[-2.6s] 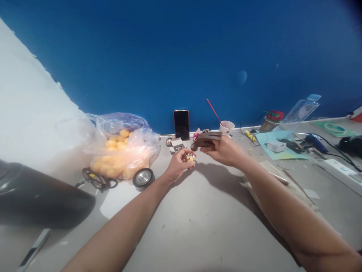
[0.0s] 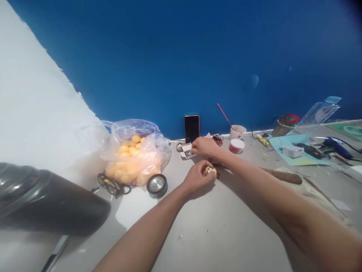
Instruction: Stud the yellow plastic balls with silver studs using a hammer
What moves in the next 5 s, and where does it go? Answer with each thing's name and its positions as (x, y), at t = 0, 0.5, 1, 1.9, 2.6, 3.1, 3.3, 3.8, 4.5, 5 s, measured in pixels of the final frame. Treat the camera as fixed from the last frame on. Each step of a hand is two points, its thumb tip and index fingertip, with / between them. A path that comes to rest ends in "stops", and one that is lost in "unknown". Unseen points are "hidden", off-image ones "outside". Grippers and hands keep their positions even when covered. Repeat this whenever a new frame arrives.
yellow ball with silver studs: (211, 172) (212, 171) (211, 171) (202, 163) (196, 162) (198, 162) (196, 161) (198, 163) (198, 158) (201, 159)
left hand: (215, 176)/(212, 172) (217, 178)/(212, 171) (217, 177)/(212, 172) (208, 166)/(205, 162) (200, 153)/(197, 157) (201, 160)/(199, 160) (204, 162)/(203, 163) (207, 160)/(205, 166) (198, 153)/(200, 153) (202, 157)/(202, 154)
right hand: (193, 151)/(195, 151) (193, 154)/(194, 153) (192, 150)/(194, 150) (190, 143)/(188, 144) (197, 149)/(195, 152) (201, 157)/(196, 158) (204, 159)/(199, 161) (206, 161)/(205, 164) (208, 158)/(208, 159) (209, 156)/(209, 159)

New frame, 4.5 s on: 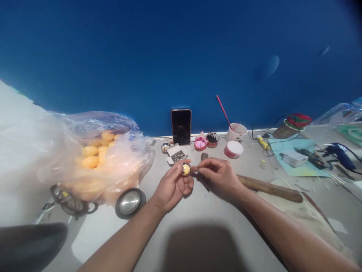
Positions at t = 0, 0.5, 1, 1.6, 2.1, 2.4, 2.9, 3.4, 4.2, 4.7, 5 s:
yellow ball with silver studs: (186, 169) (190, 171) (190, 171) (191, 171) (192, 171) (192, 172) (194, 172) stops
left hand: (185, 165)/(189, 162) (190, 170)/(191, 162) (196, 175)/(189, 167) (196, 175)/(191, 167) (196, 176)/(192, 167) (196, 177)/(193, 166) (197, 175)/(196, 167) (194, 173)/(194, 167) (195, 175)/(195, 171) (197, 177)/(195, 170) (197, 178)/(194, 170)
right hand: (198, 169)/(198, 170) (199, 172)/(199, 173) (196, 171)/(197, 173) (197, 173)/(198, 174) (197, 174)/(199, 175) (196, 175)/(201, 175) (198, 171)/(202, 173) (192, 183)/(193, 171) (197, 174)/(193, 172) (200, 179)/(193, 172) (199, 179)/(194, 173)

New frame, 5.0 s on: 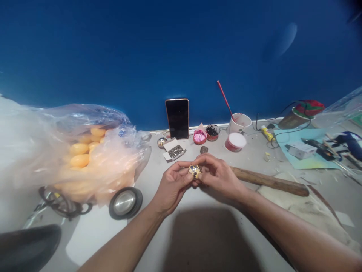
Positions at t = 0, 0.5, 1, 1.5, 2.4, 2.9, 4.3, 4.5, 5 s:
yellow ball with silver studs: (195, 172) (194, 171) (195, 172) (194, 170) (185, 171) (181, 169) (190, 175) stops
left hand: (195, 176)/(192, 167) (195, 175)/(192, 167) (197, 177)/(192, 168) (196, 176)/(191, 167) (185, 165)/(190, 161) (190, 176)/(188, 162) (197, 180)/(196, 173) stops
right hand: (198, 177)/(193, 170) (197, 175)/(193, 169) (197, 174)/(194, 170) (196, 174)/(190, 169) (205, 158)/(202, 160) (213, 172)/(213, 166) (213, 175)/(208, 167) stops

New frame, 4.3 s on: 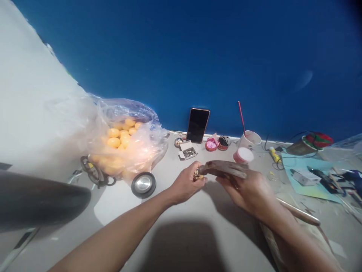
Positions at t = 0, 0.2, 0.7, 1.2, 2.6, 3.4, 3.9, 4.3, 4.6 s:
left hand: (204, 178)/(204, 173) (204, 178)/(204, 173) (206, 178)/(204, 172) (208, 181)/(205, 177) (202, 182)/(202, 178) (204, 184)/(204, 182) (203, 183)/(205, 180) (203, 186)/(204, 183) (203, 186)/(203, 184)
right hand: (223, 175)/(218, 169) (223, 175)/(218, 169) (223, 175)/(218, 166) (222, 178)/(217, 171) (224, 177)/(218, 170) (221, 178)/(213, 172) stops

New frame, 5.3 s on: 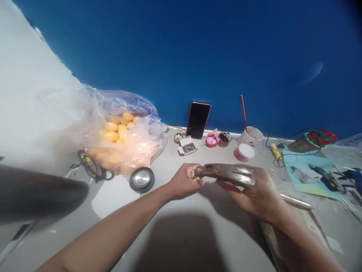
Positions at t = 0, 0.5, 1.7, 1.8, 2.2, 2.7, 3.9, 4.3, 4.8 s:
claw hammer with wooden handle: (253, 186) (253, 179) (247, 176) stops
left hand: (201, 184)/(201, 181) (207, 181)/(202, 179) (198, 157)/(202, 170) (198, 156)/(201, 169) (196, 156)/(201, 168) (196, 156)/(201, 168) (198, 155)/(204, 168) (200, 158)/(206, 166) (205, 165)/(206, 164)
right hand: (221, 179)/(212, 174) (224, 165)/(219, 159) (201, 176)/(201, 172) (193, 182)/(197, 171) (194, 178)/(194, 172) (193, 179)/(194, 171) (192, 183)/(194, 170) (195, 180)/(197, 172) (195, 178)/(199, 174)

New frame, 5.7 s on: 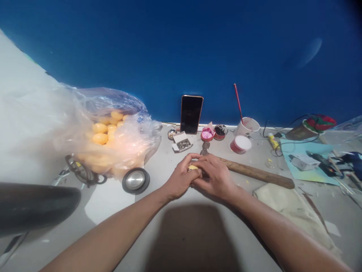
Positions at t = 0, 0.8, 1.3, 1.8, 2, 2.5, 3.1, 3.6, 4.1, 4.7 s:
yellow ball with silver studs: (193, 170) (192, 177) (194, 180) (195, 180) (194, 179) (193, 177) (193, 164) (197, 163) (195, 163) (193, 162)
left hand: (201, 173)/(203, 161) (194, 155)/(202, 162) (196, 157)/(204, 163) (197, 160)/(204, 162) (196, 158)/(204, 162) (194, 155)/(204, 161) (194, 160)/(200, 156) (202, 170)/(198, 157) (203, 169)/(197, 160) (198, 169)/(194, 157)
right hand: (193, 174)/(192, 169) (195, 173)/(191, 173) (195, 171)/(194, 178) (199, 175)/(197, 178) (197, 175)/(197, 178) (197, 170)/(195, 174) (194, 173)/(193, 161) (198, 167)/(198, 162) (199, 167)/(196, 161) (202, 166)/(199, 158)

